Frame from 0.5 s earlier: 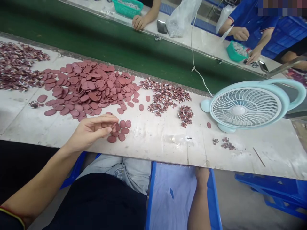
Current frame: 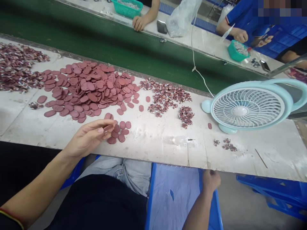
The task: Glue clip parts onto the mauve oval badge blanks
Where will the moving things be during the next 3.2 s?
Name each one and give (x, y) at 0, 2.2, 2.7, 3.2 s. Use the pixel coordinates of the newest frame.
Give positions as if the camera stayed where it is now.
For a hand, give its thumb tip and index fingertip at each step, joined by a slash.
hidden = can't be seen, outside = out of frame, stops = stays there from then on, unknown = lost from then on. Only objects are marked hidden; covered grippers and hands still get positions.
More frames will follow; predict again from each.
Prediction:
clear glue bottle with needle tip: (178, 140) hidden (176, 154) (185, 147)
mauve oval badge blank: (108, 128) (141, 155) (141, 153) (130, 145)
left hand: (107, 129)/(113, 123) (138, 156)/(146, 150) (137, 154)/(145, 148) (126, 144)/(135, 141)

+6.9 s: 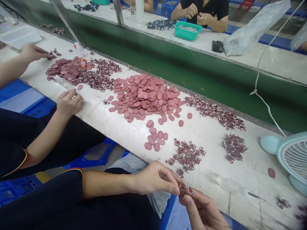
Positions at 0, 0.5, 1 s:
mauve oval badge blank: (184, 191) (217, 222) outside
left hand: (181, 198)/(178, 190) (183, 185)/(183, 175) (165, 137)/(167, 137)

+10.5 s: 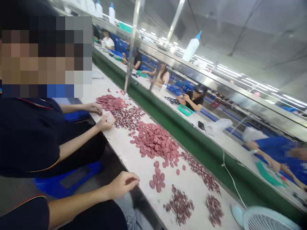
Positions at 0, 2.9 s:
mauve oval badge blank: (138, 182) (166, 207)
left hand: (140, 183)/(141, 185) (172, 212)/(168, 212)

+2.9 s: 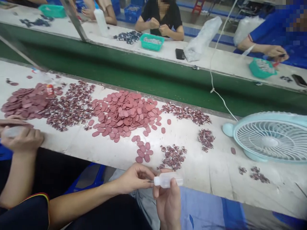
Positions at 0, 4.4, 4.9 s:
clear glue bottle with needle tip: (169, 180) (207, 170) (207, 170)
mauve oval badge blank: (151, 182) (157, 180) (160, 182)

